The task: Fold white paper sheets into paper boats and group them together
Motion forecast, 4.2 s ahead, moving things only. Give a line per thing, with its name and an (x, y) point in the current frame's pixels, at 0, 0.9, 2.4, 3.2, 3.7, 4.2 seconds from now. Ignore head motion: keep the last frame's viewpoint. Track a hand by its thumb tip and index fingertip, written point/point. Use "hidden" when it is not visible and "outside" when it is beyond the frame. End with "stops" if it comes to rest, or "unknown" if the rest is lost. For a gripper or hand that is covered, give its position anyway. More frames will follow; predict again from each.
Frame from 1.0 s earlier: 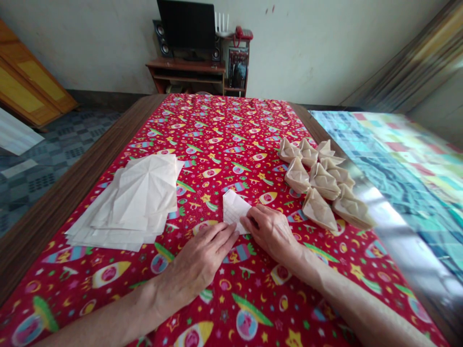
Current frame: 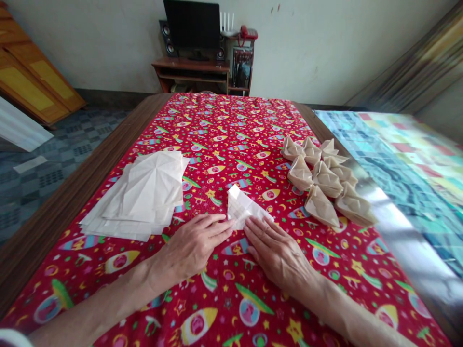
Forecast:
left hand: (214, 238)/(236, 230) (206, 245)/(231, 238) (213, 229)/(236, 222) (217, 231)/(237, 225) (215, 231)/(235, 226) (232, 227)/(231, 229)
right hand: (251, 247)/(240, 230) (254, 246)/(240, 231) (244, 248)/(231, 236) stops

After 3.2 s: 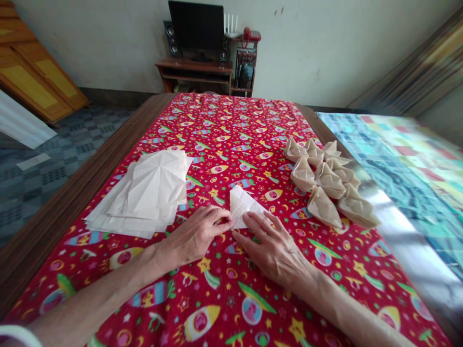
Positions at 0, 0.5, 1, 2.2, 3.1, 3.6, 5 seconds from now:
left hand: (219, 229)/(240, 225) (218, 230)/(238, 225) (235, 226)/(234, 228) (230, 227)/(251, 215) (228, 231)/(250, 217) (228, 232)/(252, 220) (237, 209)/(246, 197)
right hand: (249, 245)/(234, 235) (247, 243)/(233, 231) (249, 244)/(236, 233) (252, 243)/(245, 237) (275, 251)/(263, 245) (277, 246)/(264, 245) (264, 223)/(269, 219)

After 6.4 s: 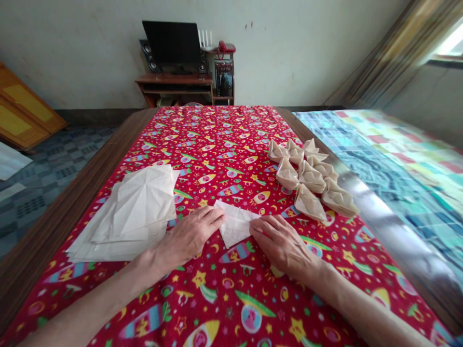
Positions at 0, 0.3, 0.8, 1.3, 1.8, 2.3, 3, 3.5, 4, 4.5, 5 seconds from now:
folded white paper sheet: (235, 223) (236, 221) (236, 222) (236, 223) (236, 222) (238, 206) (238, 214) (237, 211) stops
left hand: (208, 226)/(227, 221) (234, 250)/(245, 226) (213, 242)/(228, 224) (225, 222)/(230, 194) (225, 222)/(224, 211) (220, 205)/(223, 209) (221, 221)/(222, 225) (219, 209)/(213, 216) (228, 219)/(239, 215) (245, 247)/(253, 222) (230, 248)/(234, 221)
right hand: (257, 239)/(250, 234) (251, 251)/(238, 231) (261, 251)/(249, 235) (252, 227)/(252, 211) (252, 226)/(252, 210) (259, 206)/(258, 210) (259, 228)/(255, 229) (258, 218)/(264, 223) (258, 218)/(266, 224) (262, 220)/(254, 207) (261, 244)/(248, 226)

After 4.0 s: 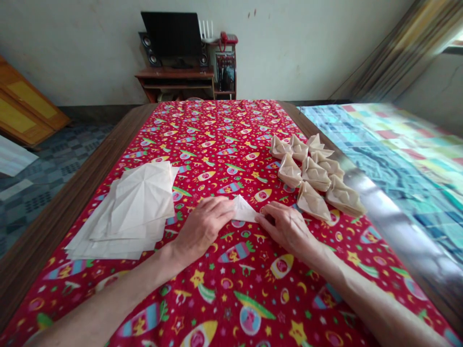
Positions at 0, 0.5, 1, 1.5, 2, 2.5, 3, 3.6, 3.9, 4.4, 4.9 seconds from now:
folded white paper sheet: (240, 210) (239, 209) (239, 209) (237, 209) (235, 207) (228, 199) (231, 206) (234, 217) stops
left hand: (227, 217)/(239, 213) (245, 246)/(253, 221) (229, 247)/(234, 219) (218, 218)/(227, 212) (224, 216)/(232, 208) (231, 206)/(230, 194) (227, 212)/(234, 196) (225, 213)/(236, 207) (222, 220)/(232, 207) (223, 222)/(229, 204) (224, 231)/(231, 225)
right hand: (258, 217)/(267, 223) (263, 219)/(255, 205) (262, 244)/(249, 225) (245, 221)/(245, 218) (243, 214)/(242, 214) (238, 209)/(238, 212) (238, 206)/(236, 199) (248, 212)/(246, 212) (247, 215)/(246, 216) (248, 216)/(246, 215) (246, 224)/(238, 218)

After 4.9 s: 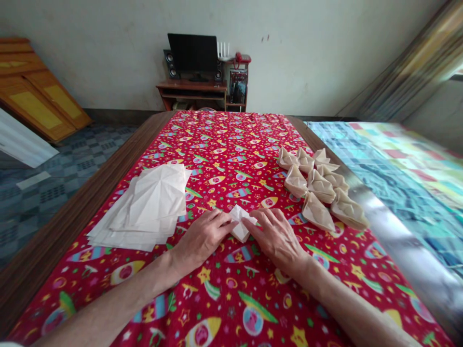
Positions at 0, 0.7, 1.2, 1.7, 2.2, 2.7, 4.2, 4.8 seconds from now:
left hand: (230, 233)/(238, 227) (222, 231)/(230, 230) (219, 231)/(234, 226) (227, 223)/(228, 224) (226, 216)/(221, 221) (235, 230)/(245, 221) (224, 215)/(219, 221) (239, 213)/(241, 223)
right hand: (252, 228)/(245, 221) (253, 225)/(248, 227) (252, 226)/(249, 229) (250, 223)/(249, 227) (247, 216)/(252, 220) (246, 215)/(251, 219) (254, 217)/(254, 219) (244, 226)/(235, 215)

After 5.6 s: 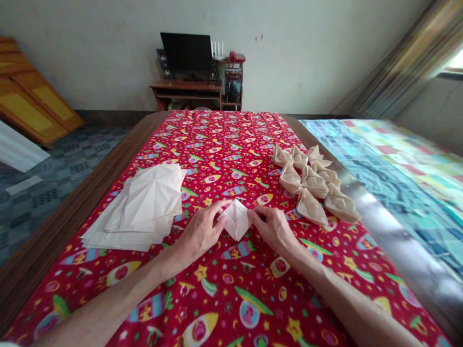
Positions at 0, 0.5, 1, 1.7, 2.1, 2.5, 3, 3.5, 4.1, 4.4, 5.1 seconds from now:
folded white paper sheet: (237, 219) (239, 221) (238, 219) (237, 218) (237, 214) (237, 214) (239, 210) (238, 211) (236, 213) (234, 212) (232, 210)
left hand: (226, 215)/(232, 201) (226, 236)/(239, 238) (223, 240)/(244, 238) (227, 229)/(231, 227) (226, 220)/(227, 223) (225, 215)/(220, 221) (238, 237)/(247, 217) (239, 241)/(246, 218) (221, 227)/(227, 217) (222, 221)/(230, 213) (227, 218)/(230, 196)
right hand: (249, 212)/(257, 227) (250, 216)/(253, 218) (253, 230)/(243, 229) (249, 230)/(242, 226) (249, 218)/(248, 223) (247, 215)/(253, 220) (248, 214)/(254, 221) (246, 221)/(240, 216) (255, 230)/(242, 221) (239, 220)/(243, 221) (244, 215)/(238, 208)

